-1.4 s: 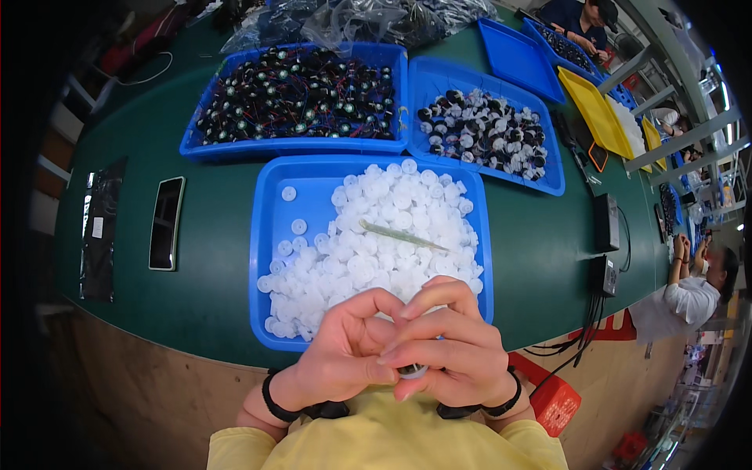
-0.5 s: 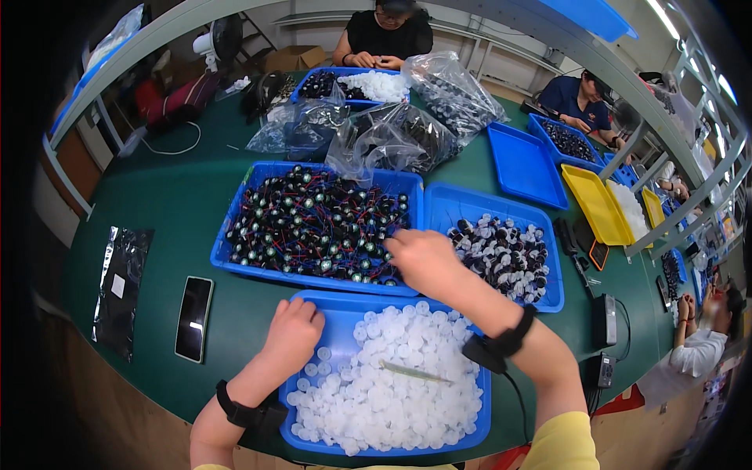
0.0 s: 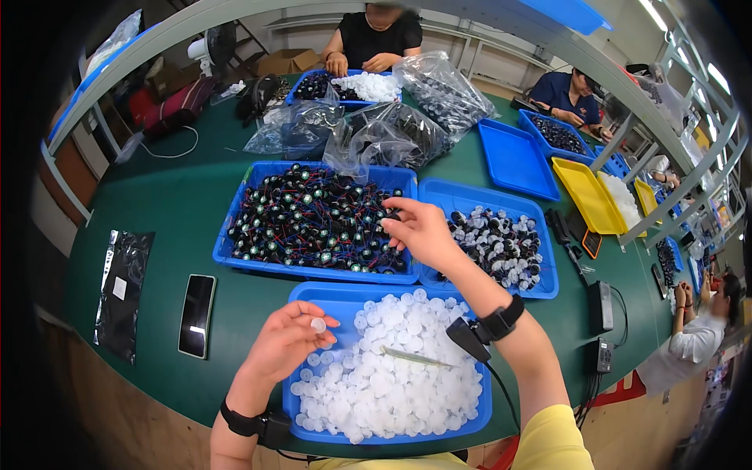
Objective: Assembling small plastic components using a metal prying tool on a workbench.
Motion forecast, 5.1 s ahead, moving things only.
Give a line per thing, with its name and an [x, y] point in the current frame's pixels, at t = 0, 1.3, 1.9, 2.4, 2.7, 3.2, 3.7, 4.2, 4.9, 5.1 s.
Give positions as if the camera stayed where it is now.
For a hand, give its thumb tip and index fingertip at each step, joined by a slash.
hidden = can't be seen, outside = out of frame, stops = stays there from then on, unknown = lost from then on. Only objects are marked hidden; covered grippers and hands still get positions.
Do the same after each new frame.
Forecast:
translucent white plastic cap: [317, 325] [388, 419] [388, 444] [393, 441] [395, 443] [397, 438] [395, 435] [341, 405] [360, 409] [364, 416]
black round component with wires: [391, 214] [434, 435] [470, 459] [464, 455] [464, 451] [465, 452] [441, 453] [452, 416] [464, 363] [467, 345]
slim metal prying tool: [416, 357] [416, 357] [416, 357] [416, 357] [416, 357] [416, 357] [416, 357] [408, 357] [402, 344] [439, 347]
left hand: [319, 330]/[322, 318] [384, 417]/[407, 406] [369, 449]/[391, 428] [374, 443]/[405, 427] [375, 443]/[404, 427] [386, 440]/[405, 422] [389, 440]/[403, 419] [334, 411]/[344, 392] [351, 410]/[365, 398] [352, 416]/[374, 409]
right hand: [382, 228]/[381, 210] [437, 441]/[440, 434] [437, 459]/[441, 455] [427, 455]/[438, 454] [427, 451]/[439, 451] [430, 447]/[438, 449] [427, 442]/[427, 442] [417, 368]/[425, 363] [402, 351]/[415, 341] [432, 341]/[441, 335]

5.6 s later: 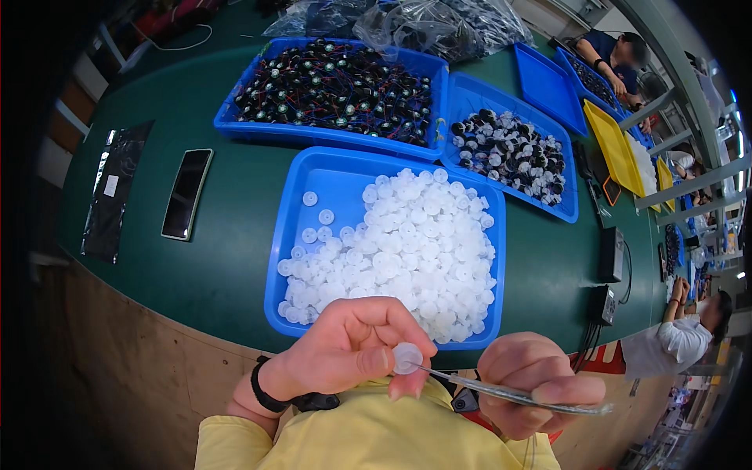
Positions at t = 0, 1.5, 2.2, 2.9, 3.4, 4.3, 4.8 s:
translucent white plastic cap: [407, 357] [371, 326] [374, 319] stops
slim metal prying tool: [517, 396] [427, 232] stops
left hand: [393, 351]/[425, 347] [363, 328]/[382, 315] [352, 320]/[390, 302] [354, 326]/[393, 307] [357, 325]/[393, 304] [358, 323]/[388, 302] [369, 327]/[394, 307]
right hand: [521, 430]/[546, 389] [441, 247]/[454, 215] [428, 336]/[423, 320] [429, 345]/[431, 338] [426, 339]/[424, 333] [421, 339]/[417, 328] [412, 333]/[415, 325]

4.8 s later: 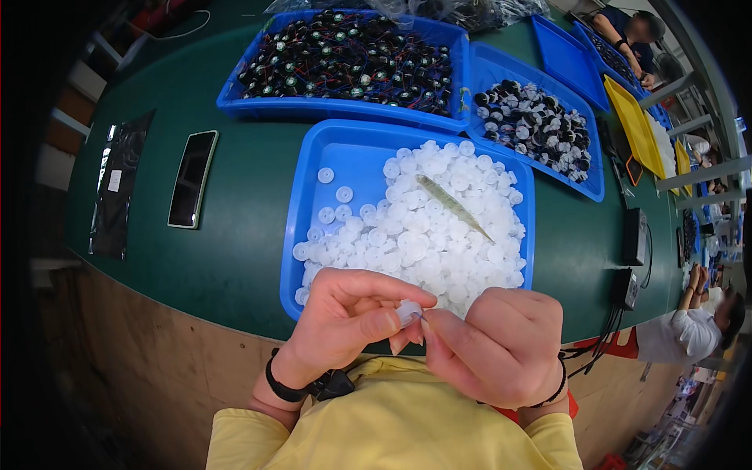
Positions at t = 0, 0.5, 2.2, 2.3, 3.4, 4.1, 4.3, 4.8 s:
translucent white plastic cap: [408, 313] [405, 299] [420, 309] [422, 310] [464, 333] [462, 339] [462, 339] [468, 330]
black round component with wires: hidden [469, 326] [462, 343] [462, 343] [448, 322] [447, 332] [449, 332] [456, 324]
left hand: [399, 318]/[426, 294] [395, 308]/[409, 279] [406, 318]/[413, 292] [407, 320]/[413, 293] [441, 329]/[460, 308] [451, 349]/[456, 308] [452, 350]/[457, 309] [455, 343]/[465, 302]
right hand: [446, 324]/[452, 317] [450, 328]/[451, 305] [438, 318]/[443, 298] [437, 319]/[441, 298] [468, 314]/[487, 309] [471, 329]/[483, 328] [465, 336]/[480, 316] [469, 331]/[482, 311]

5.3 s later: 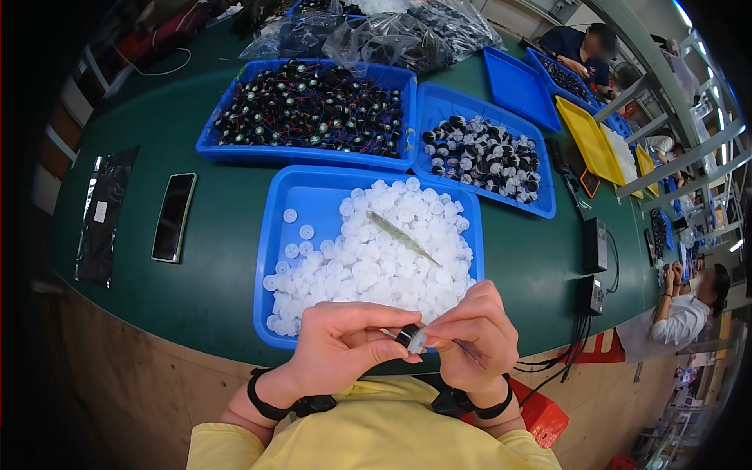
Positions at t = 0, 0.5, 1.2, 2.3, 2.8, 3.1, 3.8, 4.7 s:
translucent white plastic cap: [417, 341] [408, 349] [417, 365] [470, 334] [401, 371] [396, 362] hidden hidden
black round component with wires: [407, 335] [398, 340] [412, 354] [464, 324] [398, 361] [393, 355] [519, 196] hidden
translucent white plastic cap: [307, 231] [307, 231] [307, 231] [307, 231] [307, 231] [307, 231] [307, 231] [291, 260]
left hand: [399, 348]/[413, 315] [391, 355]/[409, 311] [400, 376]/[394, 316] [420, 358]/[411, 325] [386, 358]/[392, 308] [383, 352]/[392, 310] [285, 240]/[295, 226] [279, 251]/[293, 246]
right hand: [422, 332]/[432, 326] [401, 356]/[412, 331] [402, 373]/[404, 333] [442, 332]/[439, 319] [385, 374]/[386, 338] [413, 364]/[390, 329] [509, 204]/[515, 189] [357, 143]/[368, 141]

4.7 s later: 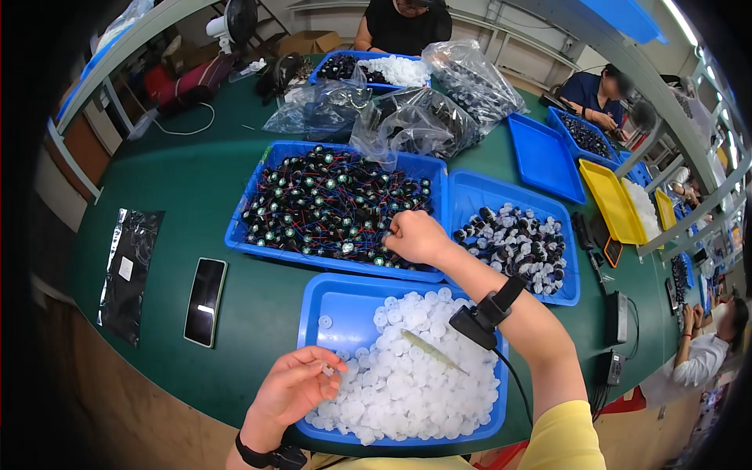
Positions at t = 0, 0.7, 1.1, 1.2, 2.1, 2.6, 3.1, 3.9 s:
translucent white plastic cap: [329, 369] hidden hidden hidden [390, 442] [386, 450] [405, 444] [409, 459]
black round component with wires: [389, 235] [428, 427] [440, 430] [441, 438] [442, 444] [467, 459] outside [432, 469]
left hand: [317, 362]/[331, 359] [424, 416]/[411, 424] [432, 424]/[429, 436] [433, 428]/[431, 440] [427, 446]/[427, 444] [408, 454]/[418, 448] [401, 451]/[416, 422] [394, 460]/[425, 450]
right hand: [388, 240]/[399, 237] [439, 436]/[437, 422] [450, 444]/[452, 433] [447, 452]/[453, 435] [442, 446]/[446, 443] [448, 466]/[450, 466] [458, 464]/[465, 462] [447, 465]/[451, 467]

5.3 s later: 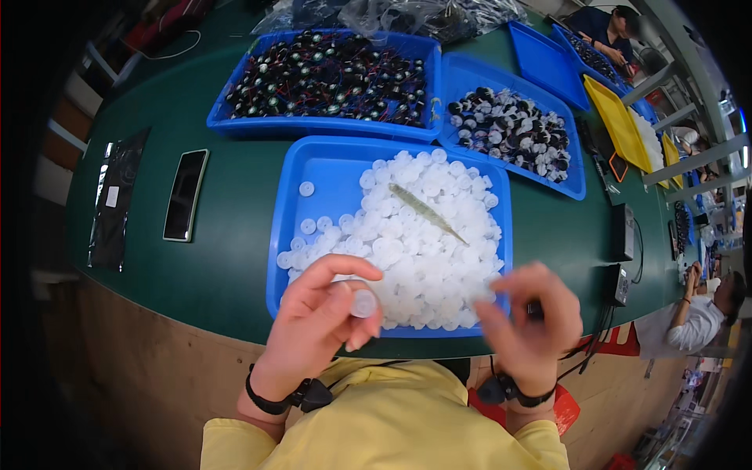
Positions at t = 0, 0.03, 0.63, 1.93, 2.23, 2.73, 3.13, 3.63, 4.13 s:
translucent white plastic cap: [362, 303] [357, 298] [359, 291] hidden hidden [429, 326] [427, 342] [426, 360] [427, 364]
black round component with wires: [535, 310] [535, 288] hidden [467, 236] [483, 248] hidden hidden hidden hidden
slim metal prying tool: [425, 211] [425, 211] [423, 206] [435, 225] [447, 248] [568, 334] [536, 384] [538, 397] [496, 401]
left hand: [350, 284]/[384, 283] [340, 278]/[373, 277] [348, 280]/[380, 280] [433, 257]/[450, 274] [439, 289]/[448, 303] [412, 313]/[454, 327] [426, 337]/[439, 326] [409, 364]/[437, 343] [420, 375]/[441, 353]
right hand: [478, 295]/[488, 281] [488, 269]/[496, 258] [426, 216]/[443, 212] [431, 218]/[431, 220] [447, 246]/[440, 234] [560, 326]/[573, 315] [485, 390]/[516, 385] [491, 416]/[522, 392] [445, 387]/[449, 380]

